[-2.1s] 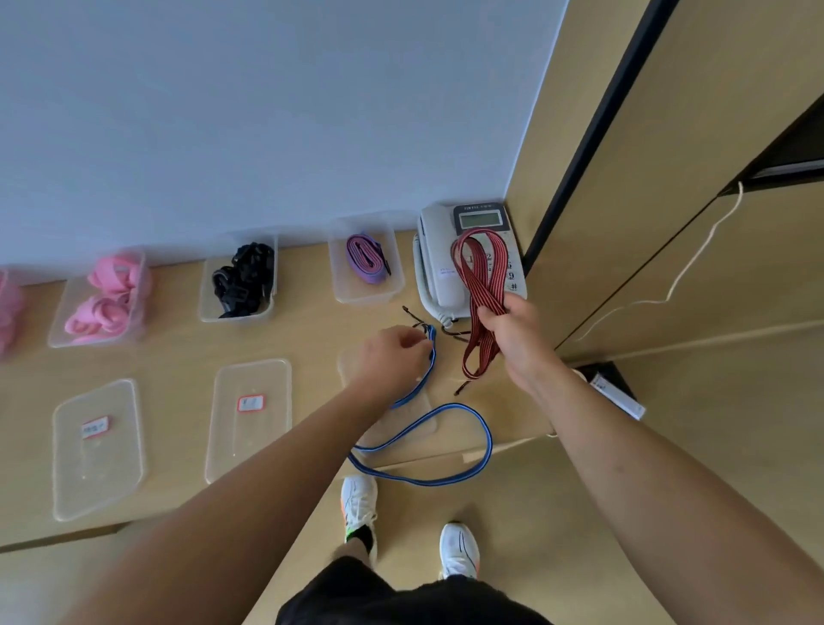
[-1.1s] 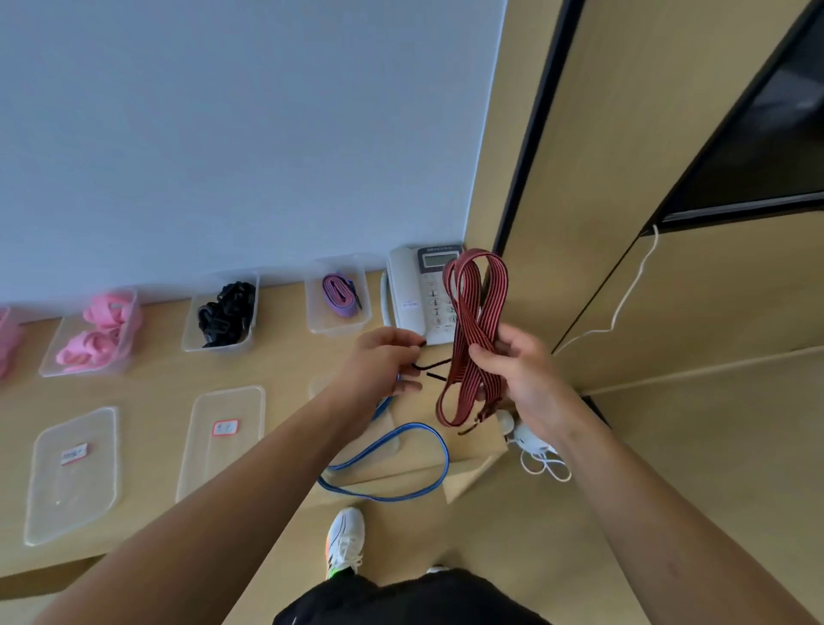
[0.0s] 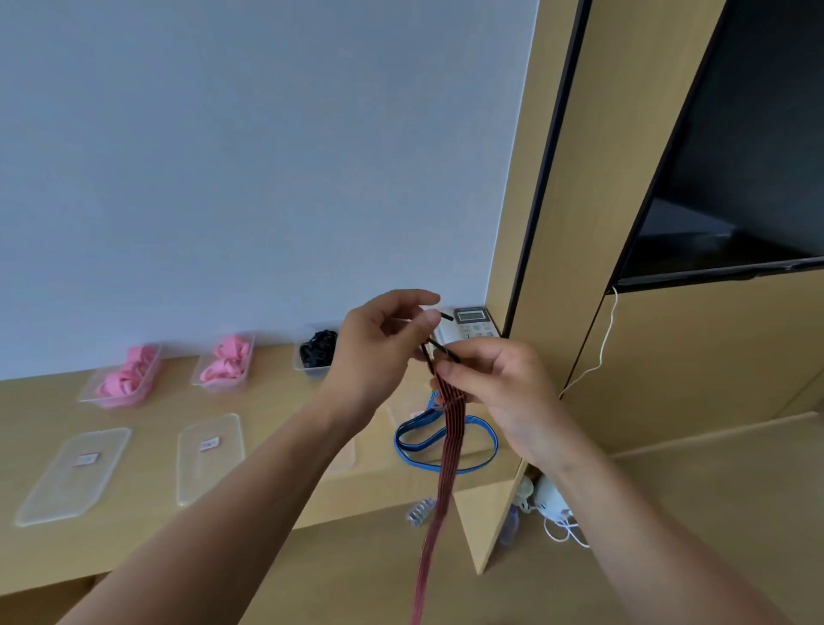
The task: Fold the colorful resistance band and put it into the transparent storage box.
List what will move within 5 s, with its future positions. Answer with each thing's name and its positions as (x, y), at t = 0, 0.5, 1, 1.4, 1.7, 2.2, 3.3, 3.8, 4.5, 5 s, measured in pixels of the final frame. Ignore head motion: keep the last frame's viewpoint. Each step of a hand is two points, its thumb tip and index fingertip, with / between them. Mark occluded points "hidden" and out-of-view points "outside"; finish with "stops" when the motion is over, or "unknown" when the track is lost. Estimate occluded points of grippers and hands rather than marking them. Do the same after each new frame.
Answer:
red and black striped elastic band: (452, 425) (411, 403) (466, 371) (477, 367) (483, 365) (483, 363) (490, 363) (492, 365) (491, 351) (488, 371)
left hand: (435, 312)/(439, 301) (426, 368)/(437, 379) (478, 343)/(492, 348) (476, 341)/(492, 343) (486, 348)/(487, 350) (469, 311)/(490, 321) (469, 328)/(501, 353) (473, 322)/(496, 344) stops
right hand: (440, 363)/(431, 355) (421, 326)/(423, 310) (484, 314)/(472, 302) (484, 310)/(478, 287) (484, 309)/(486, 301) (501, 339)/(489, 319) (489, 326)/(492, 307) (499, 319)/(507, 300) (500, 312)/(500, 279) (504, 326)/(497, 318)

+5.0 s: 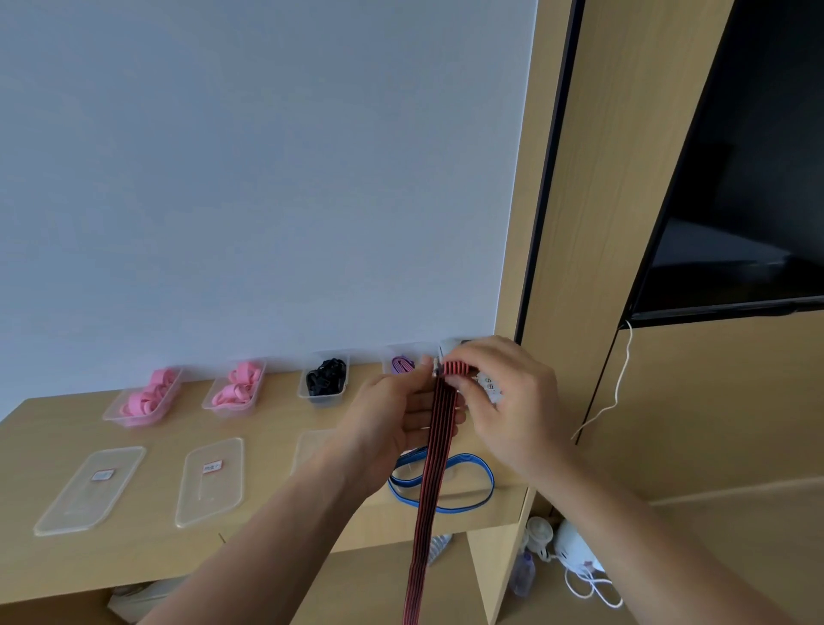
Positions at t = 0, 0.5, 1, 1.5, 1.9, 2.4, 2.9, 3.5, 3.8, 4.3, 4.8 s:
red and black striped elastic band: (443, 412) (431, 411) (444, 407) (452, 402) (439, 413) (449, 416) (453, 398) (446, 425) (446, 422) (449, 407) (456, 409)
left hand: (433, 359)/(458, 386) (425, 357)/(444, 371) (440, 355)/(458, 380) (439, 365)/(465, 398) (430, 371)/(447, 380) (445, 379)/(460, 385) (434, 374)/(465, 415) (444, 375)/(460, 390) (444, 385)/(459, 401) (433, 378)/(462, 398) (451, 404)/(474, 405)
right hand: (459, 367)/(448, 360) (456, 408)/(435, 392) (449, 383)/(441, 354) (465, 366)/(457, 344) (462, 409)/(442, 396) (446, 394)/(441, 362) (461, 377)/(463, 348) (454, 426)/(444, 409) (443, 400)/(453, 350) (446, 388)/(454, 357) (456, 382)/(452, 352)

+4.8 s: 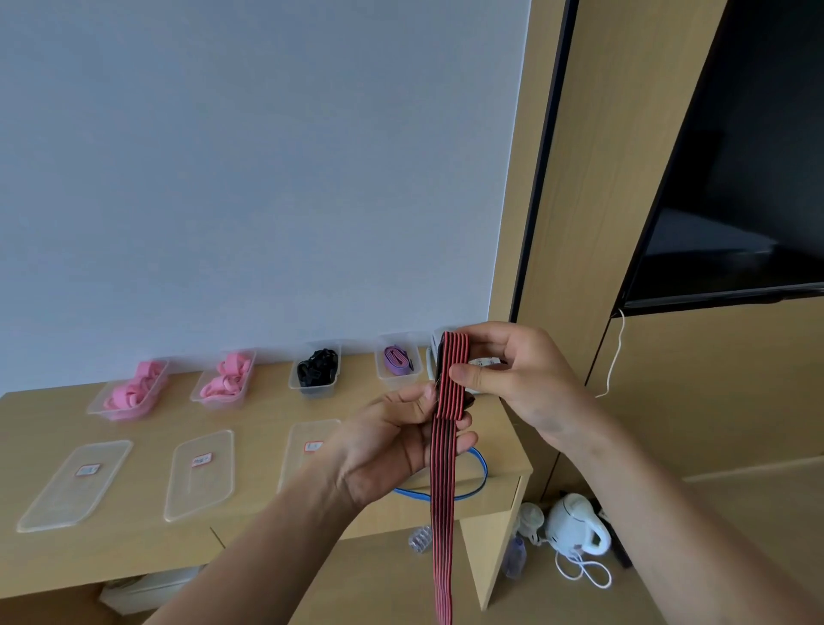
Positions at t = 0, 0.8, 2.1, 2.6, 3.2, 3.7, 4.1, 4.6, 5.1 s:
red and black striped elastic band: (449, 399) (437, 410) (442, 399) (441, 414) (432, 417) (444, 404) (452, 405) (461, 398) (444, 433)
left hand: (445, 394)/(468, 396) (431, 367)/(453, 387) (430, 376)/(449, 411) (433, 373)/(450, 401) (438, 374)/(448, 374) (430, 384)/(454, 407) (436, 407)/(466, 415) (438, 391)/(475, 426) (448, 384)/(467, 397)
right hand: (450, 372)/(446, 342) (451, 405)/(442, 386) (448, 386)/(451, 358) (451, 409)/(444, 392) (431, 399)/(444, 355) (443, 394)/(445, 352) (452, 386)/(450, 344) (462, 387)/(470, 351) (445, 444)/(448, 424)

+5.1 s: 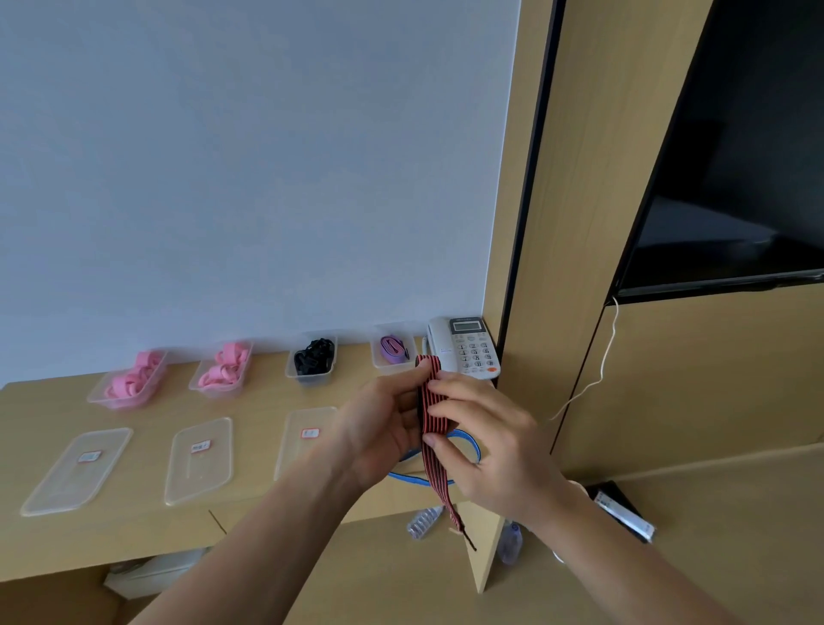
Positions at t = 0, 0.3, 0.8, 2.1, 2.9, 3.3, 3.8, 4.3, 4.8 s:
red and black striped elastic band: (431, 412) (428, 413) (443, 408) (438, 415) (444, 390) (448, 380) (451, 374) (408, 405) (364, 421)
left hand: (436, 366)/(454, 378) (432, 379)/(450, 388) (446, 385)/(462, 397) (438, 388)/(458, 400) (428, 386)/(455, 411) (426, 408)/(457, 414) (427, 398)/(460, 415) (416, 386)/(428, 392) (368, 408)/(366, 391)
right hand: (432, 423)/(435, 404) (436, 400)/(439, 375) (439, 404)/(441, 363) (441, 395)/(442, 359) (445, 381)/(451, 337) (452, 368)/(460, 324) (450, 369)/(461, 326) (419, 436)/(416, 410) (387, 457)/(387, 445)

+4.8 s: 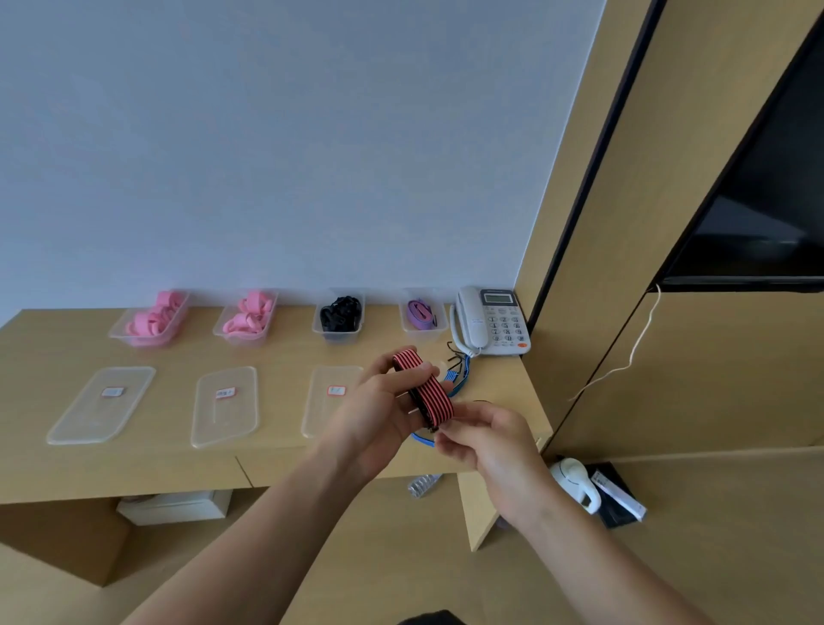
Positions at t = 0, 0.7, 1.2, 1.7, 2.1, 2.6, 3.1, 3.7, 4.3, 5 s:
red and black striped elastic band: (424, 387) (356, 379) (398, 327) (415, 308) (413, 317) stops
blue and black striped elastic band: (448, 393) (448, 393) (448, 393) (448, 393) (448, 393) (448, 393) (448, 393) (448, 393) (444, 395) (435, 374)
left hand: (434, 375)/(424, 356) (362, 369)/(360, 344) (397, 341)/(397, 316) (406, 313)/(400, 313) (405, 323)/(400, 318) (404, 323)/(401, 317) (405, 324)/(401, 315) (402, 324)/(396, 318) (444, 392)/(434, 380) (439, 369)/(439, 365)
right hand: (442, 425)/(442, 414) (364, 383)/(378, 365) (397, 333)/(397, 311) (413, 312)/(414, 307) (412, 317)/(412, 309) (413, 325)/(412, 311) (409, 320)/(412, 315) (429, 320)/(430, 311) (469, 396)/(462, 368) (459, 344)/(452, 336)

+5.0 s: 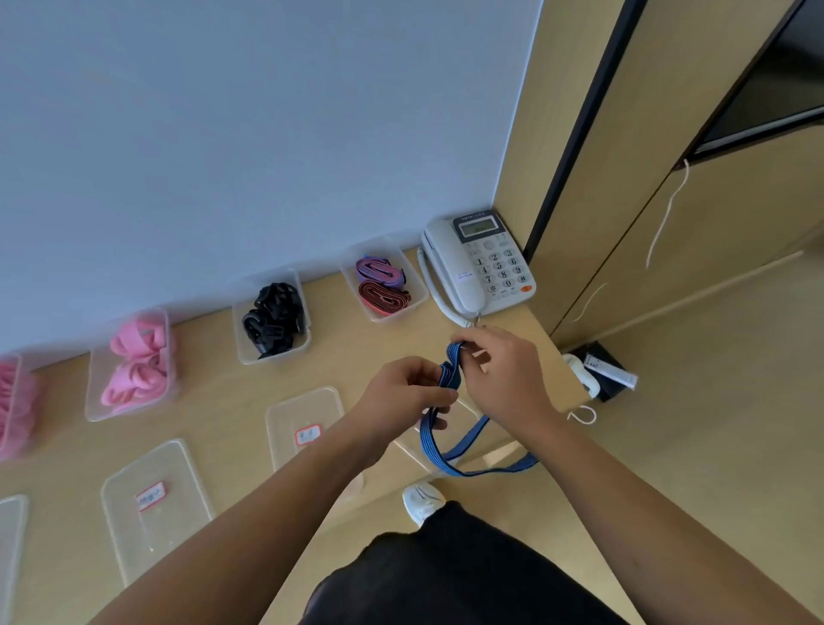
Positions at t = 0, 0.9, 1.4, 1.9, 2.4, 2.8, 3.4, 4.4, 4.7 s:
blue and black striped elastic band: (447, 412) (508, 393) (661, 432) (673, 431) (632, 430) (597, 414) (601, 437) (576, 426) (582, 420)
left hand: (449, 399)/(446, 388) (582, 343)/(588, 324) outside (779, 397)/(801, 379) (690, 373)/(795, 372) (660, 396)/(697, 347) (616, 364)/(691, 415) (629, 376)/(666, 392) (634, 379)/(642, 390)
right hand: (466, 348)/(452, 337) (623, 293)/(594, 374) (820, 298)/(791, 244) outside (740, 441)/(745, 350) (700, 392)/(682, 287) (711, 383)/(723, 378) (634, 401)/(626, 341) (665, 386)/(673, 342)

